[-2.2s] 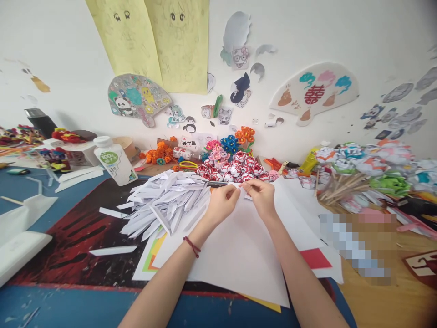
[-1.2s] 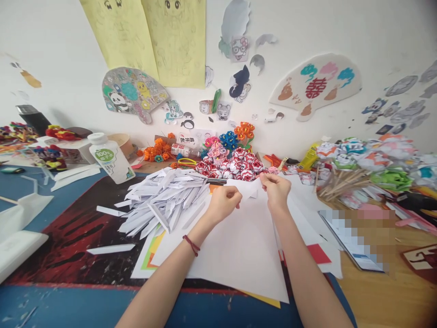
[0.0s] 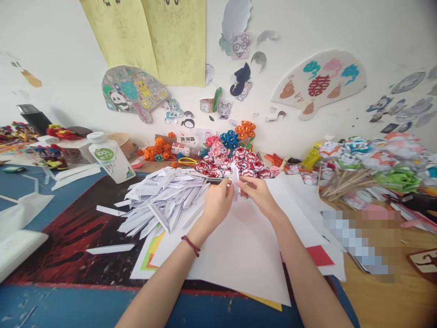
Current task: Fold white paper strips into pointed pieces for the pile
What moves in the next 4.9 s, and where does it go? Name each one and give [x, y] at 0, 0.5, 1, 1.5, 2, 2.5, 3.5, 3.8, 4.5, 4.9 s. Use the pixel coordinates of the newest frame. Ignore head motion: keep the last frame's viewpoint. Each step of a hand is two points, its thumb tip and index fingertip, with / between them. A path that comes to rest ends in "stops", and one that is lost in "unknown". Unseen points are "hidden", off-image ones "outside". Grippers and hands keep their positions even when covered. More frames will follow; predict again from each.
white paper strip: [236, 182] [235, 187] [234, 191] [237, 191] [239, 191] [238, 193] [239, 197] stops
left hand: [231, 186]/[234, 187] [225, 178]/[226, 181] [222, 177]/[222, 176] [231, 175]/[232, 178] [232, 178]/[230, 180] [232, 180]/[228, 183] [232, 179]/[231, 182] stops
right hand: [239, 182]/[234, 178] [237, 182]/[231, 178] [232, 185]/[228, 181] [235, 183]/[232, 179] [235, 185]/[233, 184] [235, 186]/[232, 184] [235, 187]/[232, 187] [235, 189]/[232, 188] [236, 187]/[232, 184] [237, 186]/[232, 184]

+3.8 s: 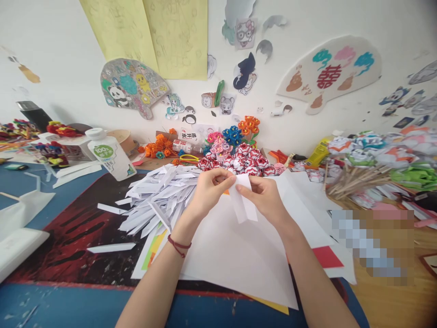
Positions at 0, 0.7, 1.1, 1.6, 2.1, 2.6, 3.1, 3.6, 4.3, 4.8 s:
right hand: [239, 187]/[235, 186] [240, 185]/[236, 181] [241, 184]/[236, 182] [244, 180]/[250, 194] [242, 183]/[252, 196] [241, 185]/[242, 193] [239, 186]/[237, 187] [241, 183]/[240, 185] [246, 181]/[244, 183] [239, 186]/[238, 188]

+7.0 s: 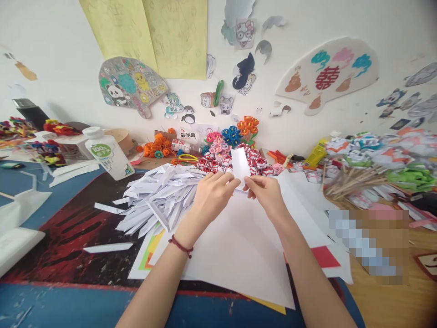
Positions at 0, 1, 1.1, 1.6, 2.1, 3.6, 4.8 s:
left hand: [234, 184]/[238, 186] [237, 177]/[232, 184] [237, 177]/[230, 183] [237, 178]/[234, 183] [236, 176]/[234, 181] [239, 178]/[238, 184] [243, 181]/[233, 188]
right hand: [246, 177]/[244, 188] [242, 179]/[240, 188] [241, 180]/[239, 189] [243, 179]/[241, 190] [239, 185]/[237, 189] [237, 189]/[235, 183] [244, 181]/[243, 187]

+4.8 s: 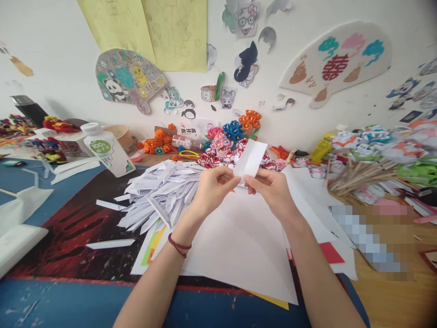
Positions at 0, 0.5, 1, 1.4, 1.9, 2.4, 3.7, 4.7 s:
white paper strip: [249, 163] [252, 164] [252, 164] [257, 162] [261, 163] [240, 182] [242, 196] [243, 198]
left hand: [245, 177]/[235, 184] [245, 178]/[236, 184] [241, 174]/[239, 185] [250, 180]/[243, 190] [243, 175]/[243, 184] [231, 180]/[231, 188] [239, 180]/[244, 171] [240, 176]/[240, 183]

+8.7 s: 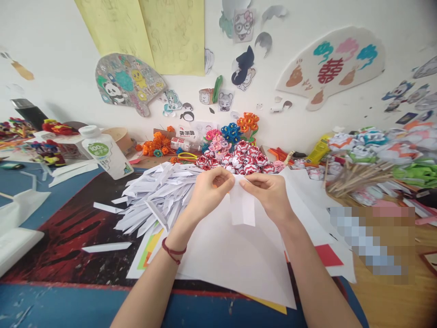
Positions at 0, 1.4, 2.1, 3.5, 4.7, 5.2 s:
white paper strip: [242, 200] [239, 196] [224, 175] [239, 190] [242, 192] [242, 194]
left hand: [234, 179]/[234, 184] [236, 176]/[235, 185] [220, 166]/[220, 168] [228, 176]/[231, 173] [235, 177]/[235, 182] [235, 177]/[234, 183]

